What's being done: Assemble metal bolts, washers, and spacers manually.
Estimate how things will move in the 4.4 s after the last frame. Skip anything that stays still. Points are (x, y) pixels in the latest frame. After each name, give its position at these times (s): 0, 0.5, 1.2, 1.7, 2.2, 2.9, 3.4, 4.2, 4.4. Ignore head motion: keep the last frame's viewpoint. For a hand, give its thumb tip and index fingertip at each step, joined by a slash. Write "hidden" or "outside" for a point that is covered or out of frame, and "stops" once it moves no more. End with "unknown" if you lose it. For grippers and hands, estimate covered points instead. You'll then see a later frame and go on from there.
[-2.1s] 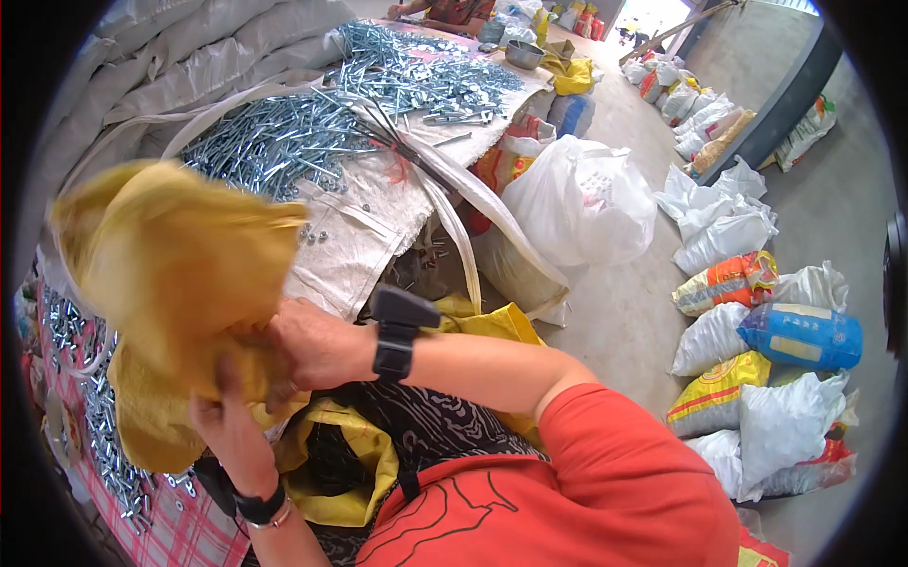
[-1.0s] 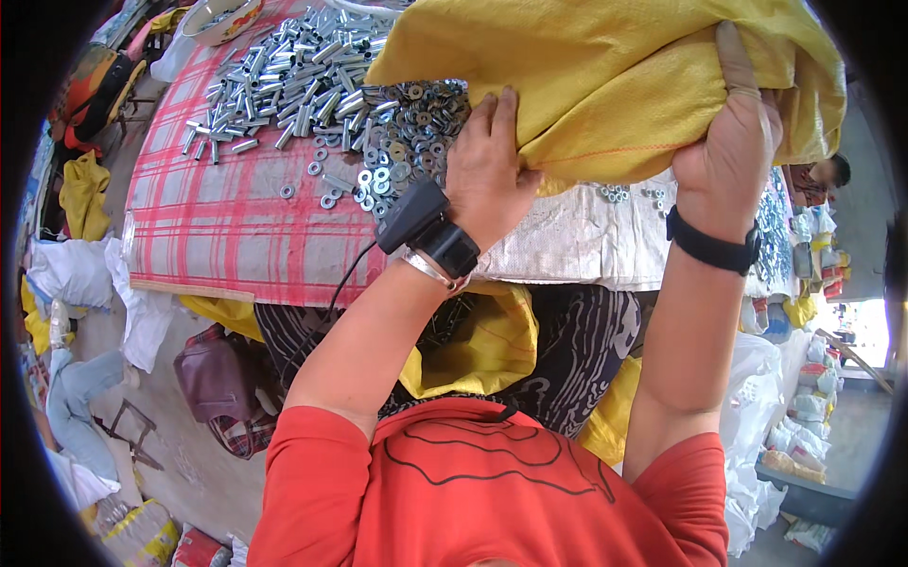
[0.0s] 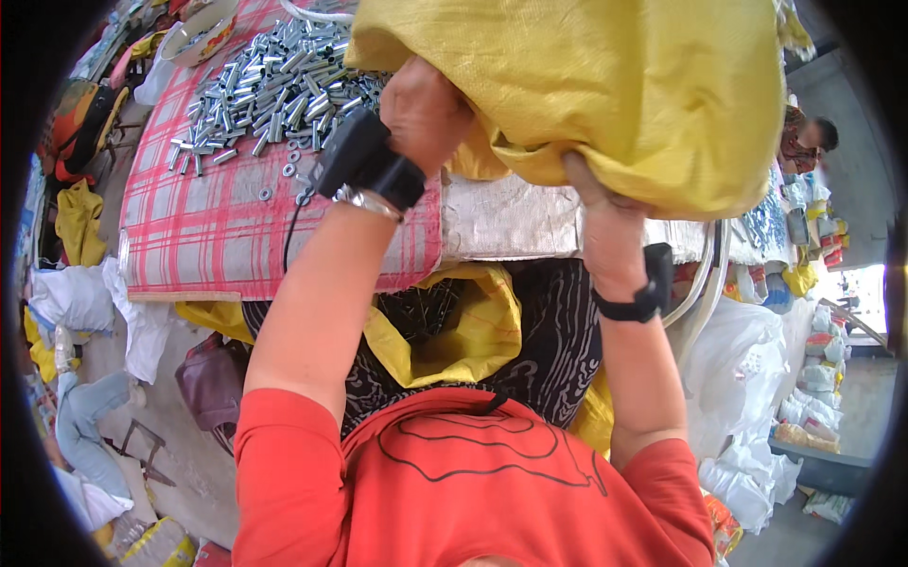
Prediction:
yellow woven sack: (596, 85) (511, 68) (588, 26) (593, 63) (654, 82) (670, 107) (742, 150) (686, 174) (706, 304)
left hand: (471, 78)/(472, 59) (452, 161)/(436, 107) (459, 155)/(415, 97) (452, 127)/(415, 85) (437, 137)/(416, 107) (423, 129)/(405, 96) (398, 151)/(439, 113) (308, 69)/(443, 56) (637, 378)/(639, 211)
right hand: (564, 166)/(586, 132) (475, 148)/(466, 144) (574, 63)/(551, 40) (529, 133)/(548, 85) (660, 115)/(676, 85) (683, 135)/(671, 105) (771, 167)/(777, 118) (739, 192)/(750, 153) (657, 284)/(671, 240)

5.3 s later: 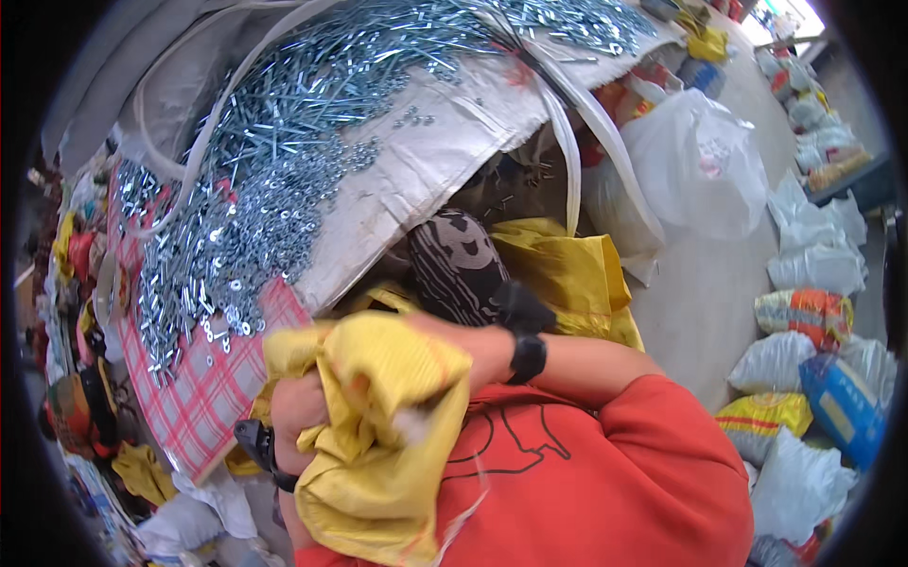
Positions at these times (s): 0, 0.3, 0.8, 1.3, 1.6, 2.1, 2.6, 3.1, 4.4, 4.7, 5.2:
yellow woven sack: (376, 425) (418, 344) (501, 201) hidden hidden hidden hidden hidden hidden hidden hidden
metal hand rake with red string: (528, 60) (528, 60) (528, 60) (528, 60) (528, 60) (528, 60) hidden hidden (497, 34) (513, 37) (487, 38)
left hand: (370, 419)/(364, 386) (347, 378)/(316, 326) (246, 322)/(247, 330) (265, 336)/(263, 340) (269, 335)/(265, 337) (272, 341)/(267, 342) (276, 340)/(271, 342) (229, 340)/(227, 345) (212, 337)/(193, 332) stops
right hand: (407, 414)/(344, 327) (463, 314)/(439, 262) (489, 217)/(502, 202) unknown

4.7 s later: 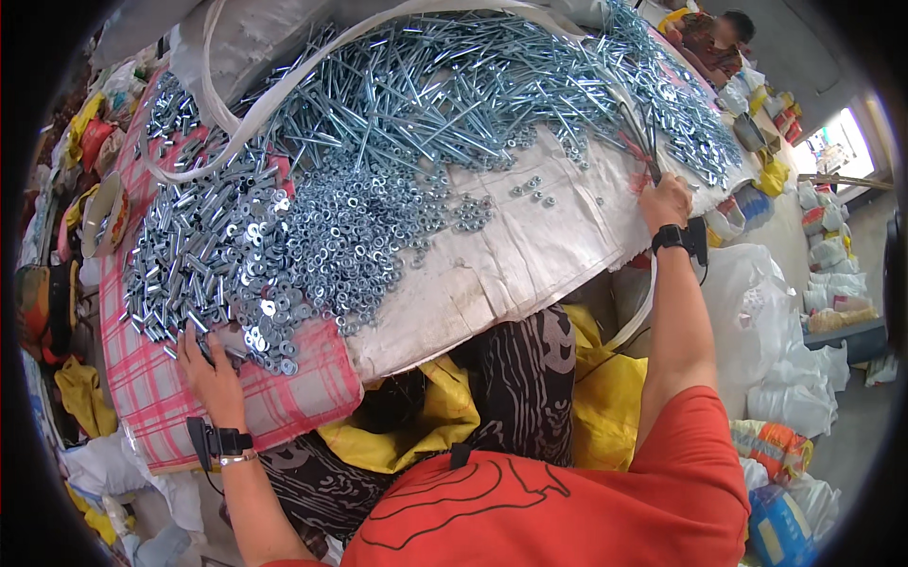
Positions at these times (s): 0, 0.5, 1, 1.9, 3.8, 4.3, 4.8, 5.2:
right hand: (649, 180)/(663, 173) (499, 148)/(521, 124) (451, 182)/(463, 156) (594, 175)/(582, 143) (572, 149)/(546, 123) (572, 146)/(559, 130) (588, 150)/(581, 132) (599, 136)/(593, 125)

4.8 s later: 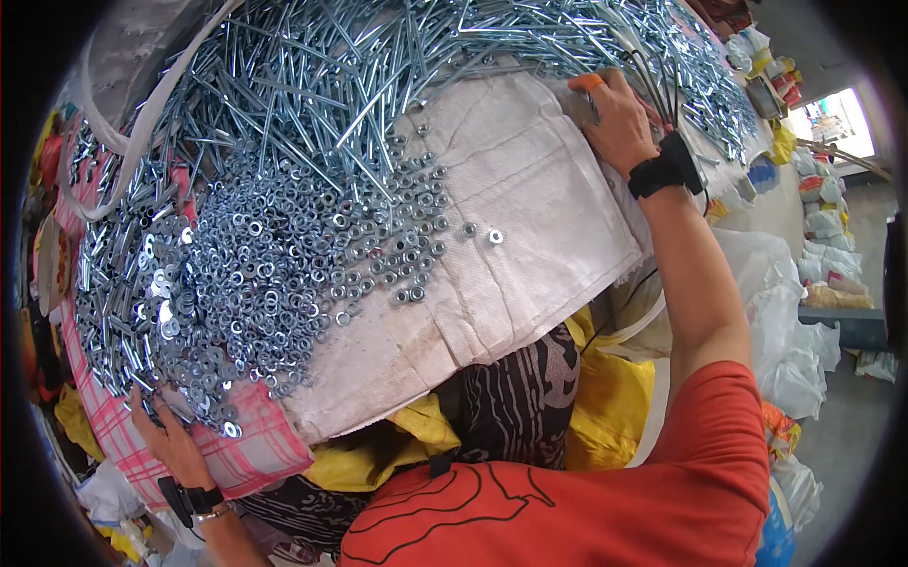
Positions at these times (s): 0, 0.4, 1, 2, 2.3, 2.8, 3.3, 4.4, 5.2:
metal hand rake with red string: (667, 113) (667, 113) (667, 113) (677, 109) (673, 109) (586, 143) (530, 5) (458, 104) (495, 72)
long white woven strap: (173, 78) (173, 78) (173, 78) (173, 78) (173, 78) (173, 78) (173, 78) (259, 120) (261, 122)
left hand: (152, 404)/(133, 387) (153, 403)/(134, 386) (153, 394)/(134, 378) (152, 389)/(132, 373) (150, 406)/(125, 395) (544, 390)/(562, 336) (381, 381)/(334, 324) (377, 374)/(326, 318) (377, 369)/(332, 314)
right hand: (586, 110)/(576, 86) (599, 92)/(592, 77) (458, 114)/(448, 100) (696, 156)/(700, 140) (661, 176)/(666, 153) (607, 210)/(612, 170) (559, 56)/(554, 13) (485, 162)/(476, 95) (499, 145)/(506, 81)

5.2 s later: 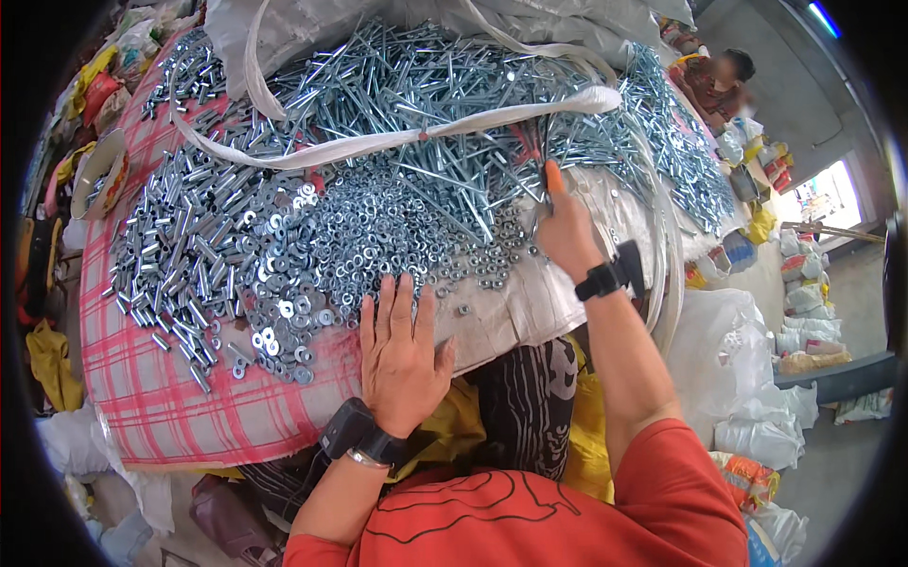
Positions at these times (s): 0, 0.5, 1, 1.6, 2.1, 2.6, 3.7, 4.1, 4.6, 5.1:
metal hand rake with red string: (542, 153) (535, 189) (457, 46) (447, 75) (486, 189) (517, 159) (535, 186) stops
long white woven strap: (390, 140) (390, 162) (412, 147) (406, 207) (367, 115) (343, 55) (453, 86) (405, 65) (498, 95) (498, 95)
left hand: (443, 346)/(425, 292) (398, 213)/(387, 159) (406, 155)/(407, 138) (393, 232)/(387, 214) (335, 192)/(343, 193) (328, 131)/(345, 140) (430, 372)/(439, 344) (402, 457)/(410, 444) (408, 434)/(412, 424) (409, 456)/(405, 451)
right hand: (545, 205)/(556, 161) (544, 258)/(559, 206) (481, 93)/(475, 56) (487, 127)/(476, 90) (516, 256)/(518, 213) (549, 218)/(547, 176) (581, 115)/(581, 124) (596, 166)/(594, 166) (563, 424)/(563, 424) (669, 445)/(665, 439)

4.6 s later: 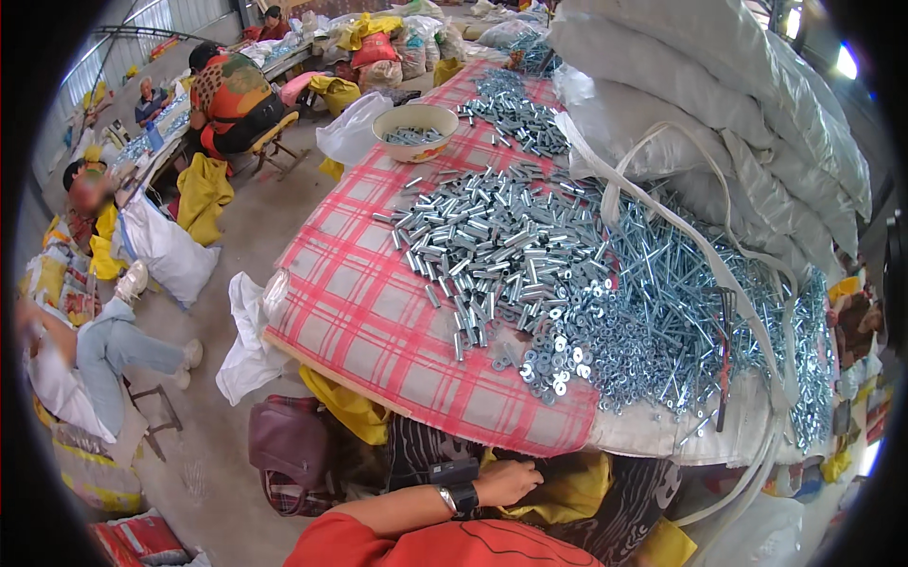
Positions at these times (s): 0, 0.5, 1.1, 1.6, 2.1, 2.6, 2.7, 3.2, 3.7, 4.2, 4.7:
metal hand rake with red string: (726, 357) (726, 357) (726, 357) (726, 357) (724, 352) (766, 335) (769, 364) (771, 336) (782, 365) (765, 384) (765, 384)
left hand: (534, 488)/(540, 482) (518, 504)/(516, 499) (525, 494)/(525, 486) (519, 486)/(518, 478) (529, 502)/(528, 495) (525, 495)/(524, 488) (523, 494)/(522, 487) (522, 492)/(521, 486) (535, 499)/(530, 495) (448, 356)/(437, 357) (439, 313)/(425, 309)
right hand: (639, 540)/(637, 541) outside (784, 424)/(783, 396) (675, 432)/(694, 421) (715, 391)/(731, 378) (732, 388)/(748, 376) (734, 408)/(750, 399) (756, 375)/(764, 367) (766, 402)/(775, 391) (719, 428)/(727, 413) (695, 418)/(702, 404)

